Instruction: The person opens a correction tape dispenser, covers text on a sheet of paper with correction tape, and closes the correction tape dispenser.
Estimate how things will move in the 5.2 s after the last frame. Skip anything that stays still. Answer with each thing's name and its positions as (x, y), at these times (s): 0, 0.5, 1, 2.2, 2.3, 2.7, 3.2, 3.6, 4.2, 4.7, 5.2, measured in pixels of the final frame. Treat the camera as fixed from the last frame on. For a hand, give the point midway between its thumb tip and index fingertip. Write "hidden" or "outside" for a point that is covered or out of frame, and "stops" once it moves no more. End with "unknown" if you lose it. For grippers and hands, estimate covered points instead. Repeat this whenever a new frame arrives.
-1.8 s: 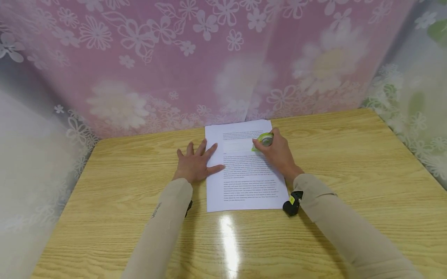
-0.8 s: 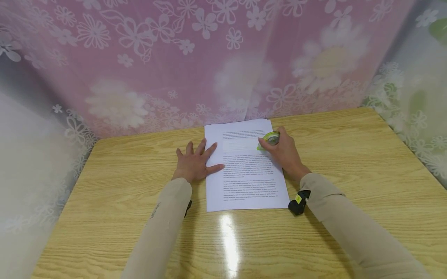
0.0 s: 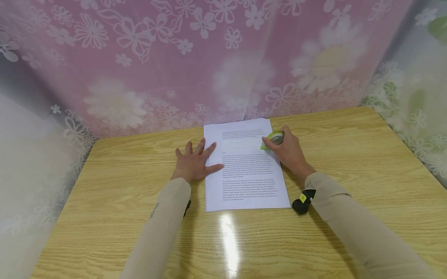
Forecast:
green correction tape dispenser: (275, 139) (278, 139) (281, 139) (243, 141) (235, 142) (236, 143) (234, 144) (233, 144) (235, 144) (238, 143) (238, 143)
right hand: (274, 137) (278, 137) (281, 137) (245, 137) (238, 138) (236, 140) (233, 142) (233, 142) (235, 142) (238, 141) (239, 141)

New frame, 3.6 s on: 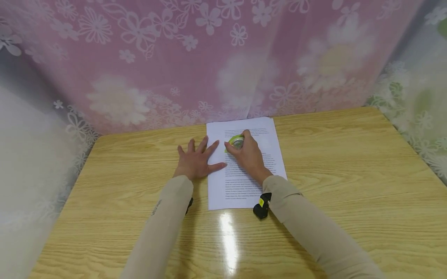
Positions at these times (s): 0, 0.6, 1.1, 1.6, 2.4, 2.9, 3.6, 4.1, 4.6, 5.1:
green correction tape dispenser: (236, 143) (238, 143) (241, 141) (242, 142) (255, 137) (255, 139) (255, 142) (256, 144) (256, 144) (255, 149)
right hand: (236, 141) (239, 141) (241, 140) (242, 140) (260, 132) (261, 131) (262, 134) (265, 137) (266, 137) (263, 141)

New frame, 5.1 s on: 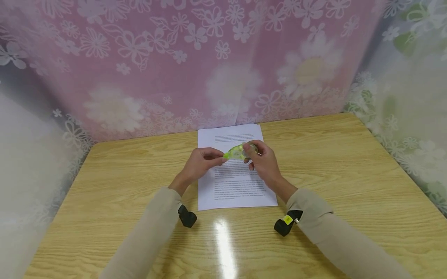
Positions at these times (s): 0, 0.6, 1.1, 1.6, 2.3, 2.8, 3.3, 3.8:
green correction tape dispenser: (240, 152) (239, 154) (236, 151) (232, 153) (211, 150) (186, 150) (185, 157) hidden
left hand: (231, 159) (227, 156) (224, 151) (234, 152) (212, 148) (191, 147) (190, 159) unknown
right hand: (248, 145) (246, 150) (245, 149) (241, 151) (251, 147) (268, 144) (273, 145) unknown

